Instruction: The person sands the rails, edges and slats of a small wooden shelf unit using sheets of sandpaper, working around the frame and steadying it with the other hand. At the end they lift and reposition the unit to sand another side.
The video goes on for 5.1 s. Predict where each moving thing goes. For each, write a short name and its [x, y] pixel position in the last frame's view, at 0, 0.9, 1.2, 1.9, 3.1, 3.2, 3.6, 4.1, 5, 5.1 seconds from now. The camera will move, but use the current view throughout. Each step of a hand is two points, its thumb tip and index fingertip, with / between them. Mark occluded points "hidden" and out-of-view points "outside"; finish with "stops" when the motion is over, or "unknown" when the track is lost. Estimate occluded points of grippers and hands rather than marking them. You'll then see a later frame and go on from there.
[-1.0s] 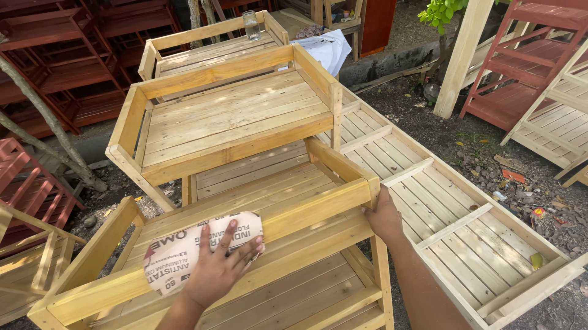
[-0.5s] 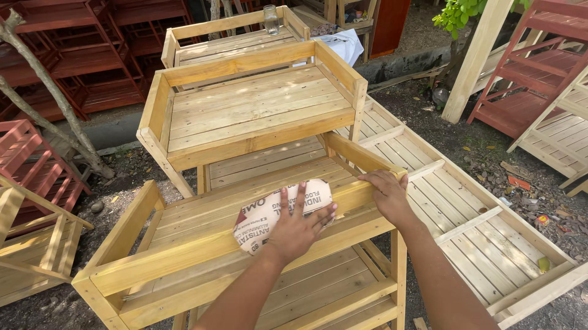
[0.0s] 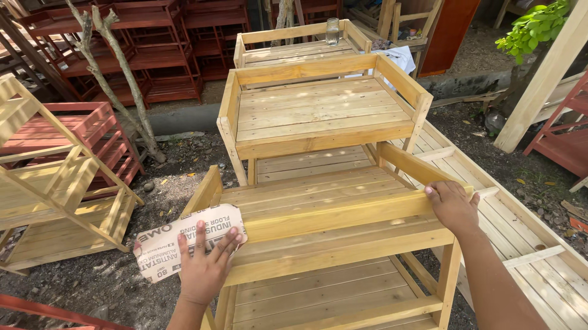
sandpaper sheet, red with printed back: [188, 242] [281, 268] [228, 276] [272, 262] outside outside [188, 301] [191, 250] [210, 329] outside
left hand: [229, 258]/[235, 237] [278, 228]/[262, 222] [215, 234]/[198, 233] [280, 221]/[257, 214] [201, 301]/[194, 279] [179, 316]/[173, 295] [191, 280]/[197, 270] [200, 250]/[206, 232] [237, 321]/[232, 301] outside
right hand: [428, 188]/[431, 186] [308, 208]/[317, 208] [305, 209]/[315, 211] [306, 208]/[314, 209] [251, 286]/[235, 258] [252, 285]/[234, 258] [239, 292]/[235, 256] [245, 274]/[249, 253] outside outside

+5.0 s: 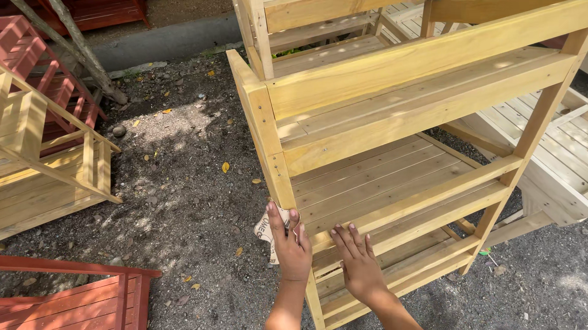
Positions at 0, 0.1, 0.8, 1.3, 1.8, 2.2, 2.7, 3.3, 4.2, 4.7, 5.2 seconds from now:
sandpaper sheet, red with printed back: [274, 231] [281, 260] [291, 290] [247, 206] [279, 317] [232, 208] [300, 309] [314, 305] outside outside outside
small yellowish wooden shelf unit: [395, 156] [395, 156] [395, 156] [395, 156] [395, 156] [395, 156] [395, 156] [395, 156] [479, 266] [505, 316] [515, 322]
left hand: [302, 217]/[291, 198] [311, 252]/[304, 236] [311, 271]/[306, 254] [285, 184]/[280, 164] [309, 282]/[304, 264] [269, 220]/[253, 185] outside/[365, 300] [371, 325]/[375, 282] [474, 292]/[437, 288] outside outside
right hand: [344, 260]/[334, 229] [343, 261]/[336, 231] [347, 259]/[330, 225] [350, 260]/[323, 223] [352, 265]/[328, 229] [349, 266]/[395, 237] [365, 297]/[446, 299] [387, 284]/[479, 301] outside outside outside

